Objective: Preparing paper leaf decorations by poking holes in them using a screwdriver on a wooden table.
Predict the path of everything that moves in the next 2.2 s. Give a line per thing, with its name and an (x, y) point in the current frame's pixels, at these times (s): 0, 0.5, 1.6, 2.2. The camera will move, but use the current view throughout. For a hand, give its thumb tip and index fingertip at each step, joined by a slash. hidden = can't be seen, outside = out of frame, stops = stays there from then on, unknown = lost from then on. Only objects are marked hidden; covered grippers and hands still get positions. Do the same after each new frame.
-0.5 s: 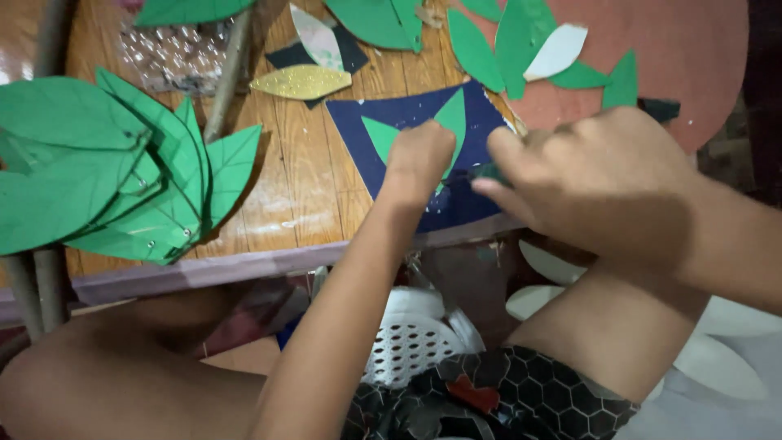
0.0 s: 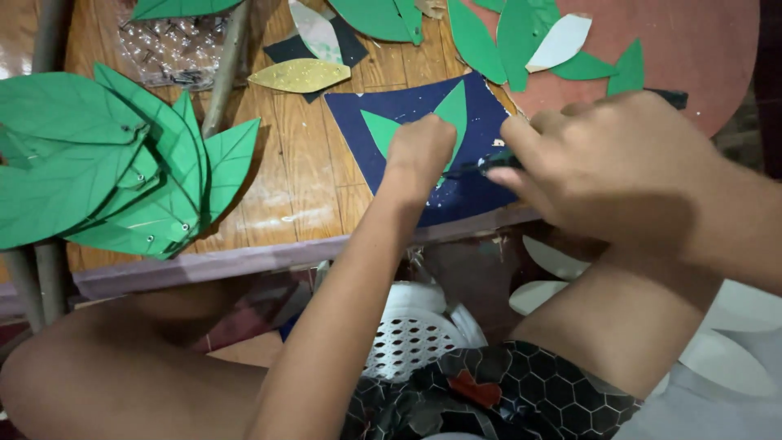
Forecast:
green-handled screwdriver: (501, 160) (509, 162) (602, 149) (617, 145)
V-shaped pair of green paper leaves: (451, 126) (451, 126) (439, 154) (436, 134)
left hand: (422, 149)/(436, 154) (409, 197)/(420, 148) (455, 189)/(441, 113) (455, 162)/(457, 107)
right hand: (494, 175)/(556, 159) (550, 181)/(544, 160) (654, 155)/(671, 151) (667, 150)/(679, 152)

